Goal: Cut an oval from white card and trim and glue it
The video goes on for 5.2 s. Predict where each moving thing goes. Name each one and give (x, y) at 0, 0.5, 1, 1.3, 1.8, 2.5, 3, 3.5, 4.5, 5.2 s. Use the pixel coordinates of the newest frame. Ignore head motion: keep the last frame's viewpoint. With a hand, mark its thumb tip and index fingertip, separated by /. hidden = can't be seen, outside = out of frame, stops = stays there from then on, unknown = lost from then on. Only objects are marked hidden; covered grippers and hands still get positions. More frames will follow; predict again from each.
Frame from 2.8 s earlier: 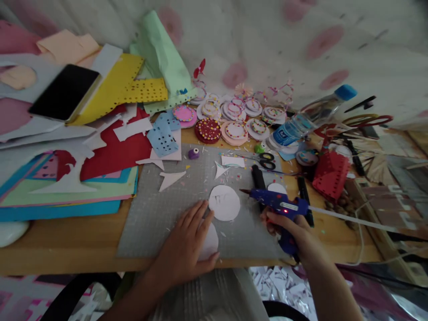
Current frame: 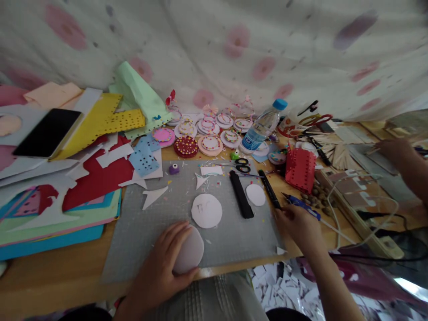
white card oval with pen marks: (207, 210) (207, 210) (201, 187) (191, 184) (194, 188) (190, 196) (192, 196) (192, 194) hidden hidden
plain white card oval: (189, 250) (173, 238) (157, 179) (165, 183) (169, 183) (171, 185) (182, 193) (183, 193) (188, 186) (190, 189)
left hand: (188, 262)/(192, 229) (177, 249)/(170, 216) (141, 170)/(158, 165) (155, 175)/(167, 170) (160, 177)/(173, 171) (162, 180)/(177, 174) (182, 208)/(184, 176) (186, 212)/(185, 177) (178, 190)/(180, 187) (179, 193)/(180, 197)
right hand: (278, 209)/(282, 211) (217, 231)/(220, 197) (204, 207)/(211, 166) (195, 200)/(198, 163) (194, 204)/(197, 168) (184, 218)/(191, 173) (182, 214)/(188, 174) (183, 213)/(189, 174) (198, 184)/(194, 183) (198, 185)/(196, 184)

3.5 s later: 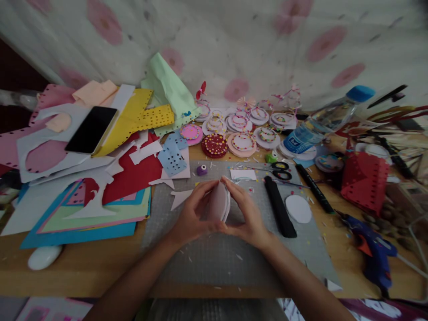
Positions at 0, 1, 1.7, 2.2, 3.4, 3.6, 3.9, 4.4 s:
plain white card oval: (218, 202) (222, 193) (223, 197) (222, 203) (223, 199) (218, 201) stops
left hand: (223, 227)/(219, 182) (212, 199)/(212, 193) (212, 200)/(211, 204) (212, 198)/(214, 199) (215, 198)/(210, 205) (205, 191)/(201, 209) (205, 190)/(199, 208) (208, 193)/(198, 209)
right hand: (215, 223)/(226, 182) (234, 192)/(227, 189) (235, 193)/(229, 191) (236, 188)/(233, 192) (234, 190)/(231, 187) (233, 191)/(230, 190) (228, 198)/(220, 195) (227, 200)/(220, 195)

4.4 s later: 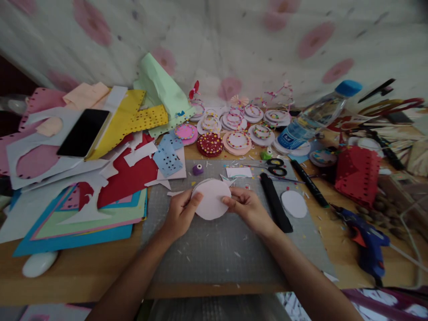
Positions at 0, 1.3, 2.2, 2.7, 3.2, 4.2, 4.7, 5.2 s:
plain white card oval: (211, 200) (217, 201) (214, 206) (208, 212) (207, 209) (212, 214) stops
black utility knife: (276, 203) (276, 203) (276, 203) (270, 195) (275, 219) (242, 233) (246, 232) (255, 227)
left hand: (203, 193)/(194, 209) (213, 201)/(207, 207) (209, 198)/(200, 211) (212, 214)/(202, 220) (211, 213)/(207, 217) (214, 218)/(224, 199) stops
right hand: (222, 199)/(215, 194) (222, 198)/(220, 200) (217, 205)/(218, 206) (268, 199)/(277, 191) (272, 220)/(264, 209) (254, 249)/(244, 227) (257, 246)/(247, 226) (266, 238)/(260, 218)

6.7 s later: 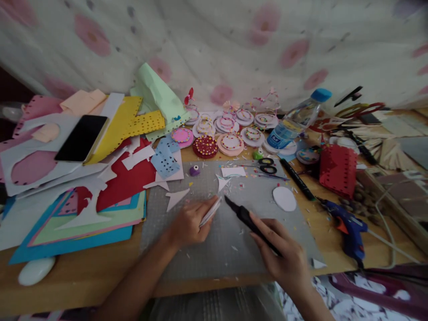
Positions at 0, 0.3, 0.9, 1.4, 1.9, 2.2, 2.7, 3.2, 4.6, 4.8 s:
plain white card oval: (211, 212) (211, 213) (211, 213) (209, 211) (217, 223) (210, 220) (215, 215) (218, 215) (218, 215) (215, 218)
black utility knife: (249, 222) (245, 219) (253, 220) (259, 217) (236, 211) (255, 212) (249, 224) (237, 241) (239, 238) (250, 224)
left hand: (211, 217)/(221, 197) (211, 218)/(221, 198) (210, 217)/(221, 198) (211, 217)/(220, 199) (229, 243)/(234, 203) (220, 240)/(226, 196) (217, 218)/(227, 203) stops
right hand: (256, 232)/(250, 212) (254, 230)/(247, 212) (255, 230)/(250, 211) (260, 226)/(257, 206) (233, 223)/(229, 208) (256, 221)/(249, 204) (250, 236)/(248, 224) (239, 252)/(235, 235) (238, 250)/(235, 234) (251, 231)/(251, 220)

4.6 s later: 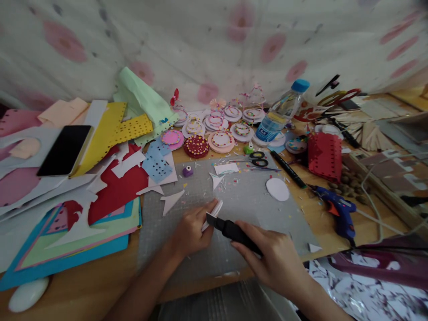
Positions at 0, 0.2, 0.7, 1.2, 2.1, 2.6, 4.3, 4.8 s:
plain white card oval: (213, 213) (210, 216) (213, 214) (221, 225) (190, 214) (190, 214) (195, 221) (193, 224)
black utility knife: (235, 233) (245, 218) (237, 232) (246, 208) (237, 220) (264, 247) (297, 236) (232, 225)
left hand: (211, 221)/(220, 201) (211, 220)/(220, 202) (211, 221)/(221, 202) (221, 233)/(233, 208) (193, 216)/(192, 223) (193, 216)/(192, 224) (196, 225)/(191, 238) (194, 228)/(191, 238)
right hand: (235, 245)/(231, 229) (247, 225)/(246, 214) (239, 236)/(234, 223) (242, 213)/(236, 215) (243, 228)/(246, 240) (280, 255)/(260, 249) (293, 231)/(293, 253) (235, 234)/(234, 212)

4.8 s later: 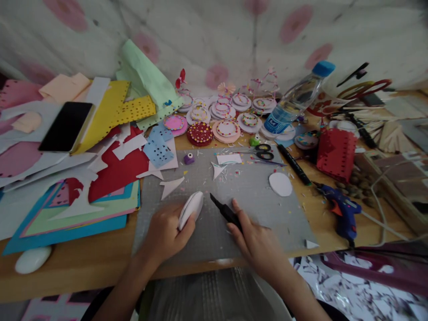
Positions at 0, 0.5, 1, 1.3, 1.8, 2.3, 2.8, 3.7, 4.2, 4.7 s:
plain white card oval: (191, 210) (190, 210) (202, 213) (200, 215) (203, 211) (200, 216) (200, 220) (208, 224) (202, 218) (205, 221)
black utility knife: (229, 215) (233, 216) (227, 229) (246, 214) (231, 224) (228, 228) (232, 232) (235, 212) (229, 222) (248, 205)
left hand: (192, 214)/(188, 223) (192, 213)/(189, 221) (197, 220)/(196, 225) (197, 221)/(196, 226) (197, 219)/(198, 225) (196, 221)/(196, 228) (195, 226)/(197, 228) (206, 226)/(214, 216) (203, 221)/(200, 231) (204, 222)/(200, 233)
right hand: (232, 223)/(233, 202) (234, 225)/(232, 215) (231, 236)/(230, 221) (246, 222)/(244, 210) (238, 225)/(236, 210) (230, 238)/(224, 221) (237, 239)/(232, 222) (236, 205)/(221, 206) (230, 231)/(227, 221) (249, 217)/(249, 208)

